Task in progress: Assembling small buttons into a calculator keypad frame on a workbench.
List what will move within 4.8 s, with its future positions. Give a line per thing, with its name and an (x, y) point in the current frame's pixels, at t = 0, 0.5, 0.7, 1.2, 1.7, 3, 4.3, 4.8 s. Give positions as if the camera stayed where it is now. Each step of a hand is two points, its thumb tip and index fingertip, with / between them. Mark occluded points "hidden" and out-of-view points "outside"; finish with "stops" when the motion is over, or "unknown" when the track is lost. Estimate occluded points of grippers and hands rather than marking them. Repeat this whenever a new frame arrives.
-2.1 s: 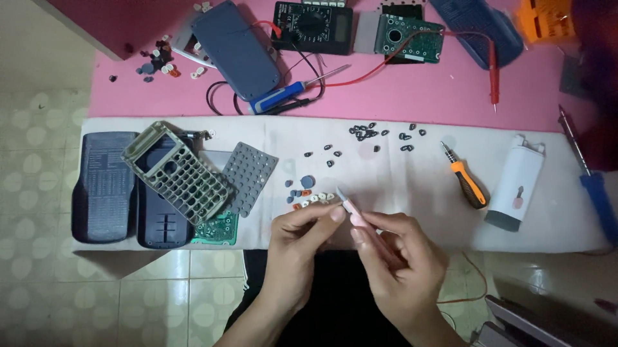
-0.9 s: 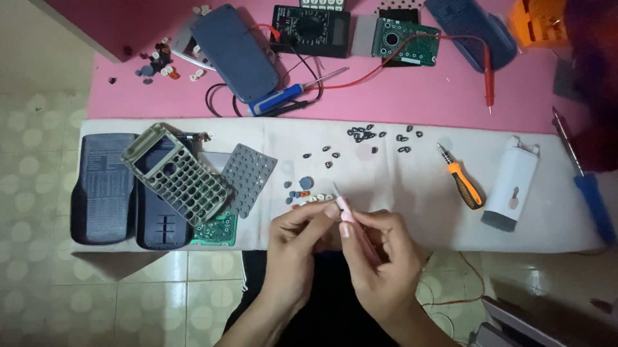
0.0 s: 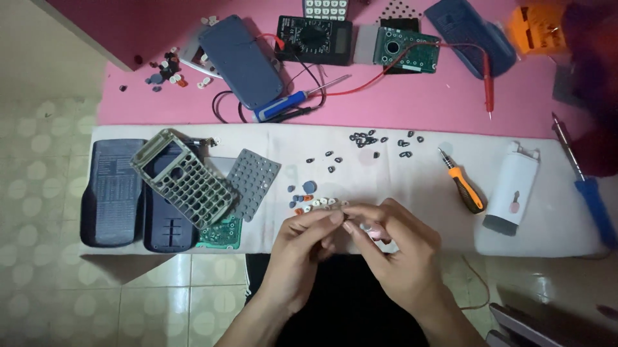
pink cleaning pen: (377, 233) (384, 234) (385, 233) (359, 226) (356, 223) (346, 217) (370, 216) (369, 211)
small black button: (345, 217) (346, 230) (346, 230) (340, 218) (338, 216) (329, 208) (339, 215) (336, 216)
left hand: (339, 213)/(322, 244) (342, 230)/(345, 230) (344, 233)/(341, 230) (338, 226)/(336, 217) (333, 221)/(333, 215) (324, 210)/(326, 211) (333, 214)/(328, 231) (328, 215)/(335, 219)
right hand: (350, 220)/(346, 208) (354, 230)/(340, 222) (353, 232)/(342, 223) (360, 234)/(345, 210) (355, 226)/(340, 202) (349, 223)/(338, 198) (347, 218)/(337, 209) (346, 221)/(336, 196)

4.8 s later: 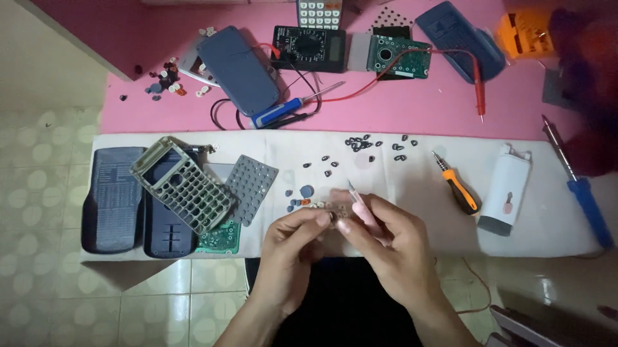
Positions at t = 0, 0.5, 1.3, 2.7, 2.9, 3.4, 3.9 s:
pink cleaning pen: (365, 212) (355, 223) (348, 228) (330, 168) (338, 168) (392, 169) (387, 182)
small black button: (333, 217) (328, 208) (327, 206) hidden (309, 167) stops
left hand: (326, 217)/(333, 220) (324, 212)/(326, 211) (322, 210)/(326, 207) (263, 204)/(274, 201) (265, 204)/(276, 201) (298, 178)/(304, 173) (307, 185)/(305, 184)
right hand: (343, 222)/(334, 198) (349, 230)/(347, 201) (339, 232)/(340, 198) (314, 170)/(312, 165) (318, 170)/(318, 160) (370, 163)/(371, 153) (355, 179)/(355, 168)

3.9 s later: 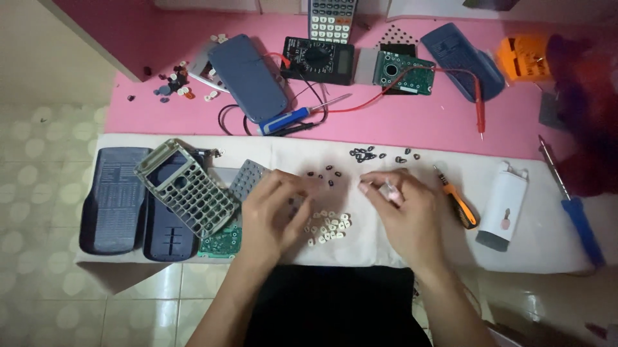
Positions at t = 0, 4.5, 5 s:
left hand: (316, 194)/(314, 192) (272, 170)/(270, 163) (312, 220)/(311, 205)

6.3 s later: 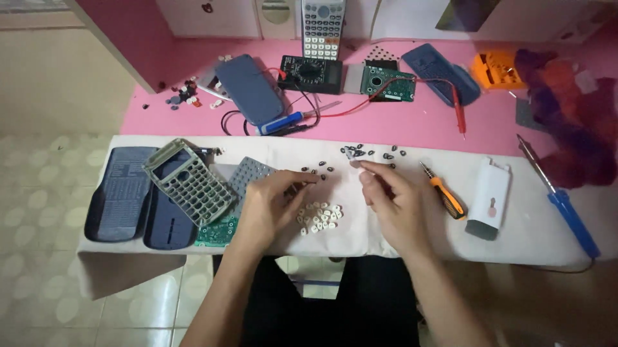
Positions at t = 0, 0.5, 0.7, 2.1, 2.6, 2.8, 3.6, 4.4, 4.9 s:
pink cleaning pen: (365, 173) (355, 177) (342, 178) (340, 180) (337, 186) (338, 186) (340, 184) (343, 175) (342, 173)
left hand: (309, 191)/(316, 184) (322, 174)/(324, 166) (321, 178)/(318, 168) (318, 180)/(293, 170) (316, 178)/(290, 172) (315, 178)/(289, 174) (318, 176)/(298, 174) (312, 177)/(315, 165) (315, 179)/(311, 167)
right hand: (366, 177)/(358, 168) (355, 183)/(350, 168) (338, 182)/(338, 169) (331, 182)/(328, 167) (330, 187)/(327, 171) (330, 187)/(328, 171) (331, 184)/(330, 171) (342, 179)/(343, 169) (341, 179)/(342, 169)

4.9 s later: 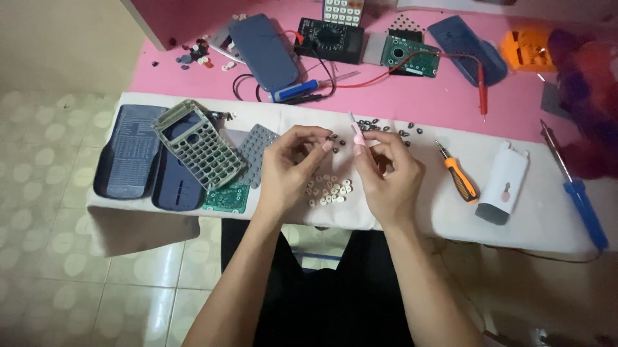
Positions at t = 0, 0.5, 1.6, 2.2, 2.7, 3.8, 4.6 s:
pink cleaning pen: (361, 144) (357, 144) (357, 149) (359, 146) (355, 153) (351, 148) (373, 138)
left hand: (332, 147)/(329, 135) (334, 148)/(329, 137) (335, 145)/(322, 129) (332, 140)/(302, 99) (331, 141)/(304, 102) (328, 140)/(328, 133) (332, 139)/(329, 129)
right hand: (359, 149)/(362, 139) (355, 152)/(359, 142) (348, 149)/(348, 137) (348, 149)/(350, 135) (349, 155)/(352, 145) (349, 155)/(353, 142) (367, 141)/(371, 130)

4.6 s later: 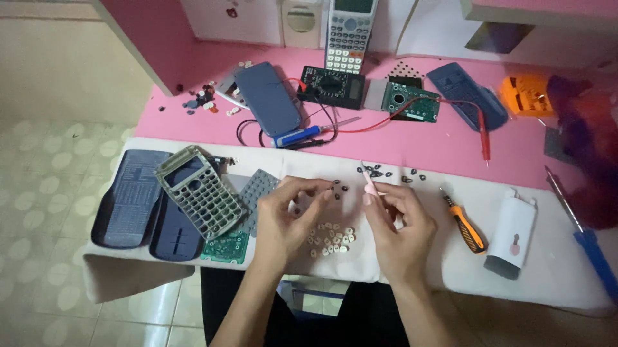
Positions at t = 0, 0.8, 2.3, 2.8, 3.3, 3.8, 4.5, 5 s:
pink cleaning pen: (373, 193) (390, 186) (426, 208) (432, 250) (430, 218) (429, 211) (446, 237) (423, 286)
left hand: (331, 194)/(328, 184) (316, 174)/(322, 169) unknown
right hand: (367, 196)/(370, 185) (386, 191)/(393, 181) (427, 201)/(422, 182) (437, 249)/(424, 227) (428, 219)/(425, 200) (427, 213)/(427, 203) (431, 231)/(428, 222) (420, 275)/(413, 261)

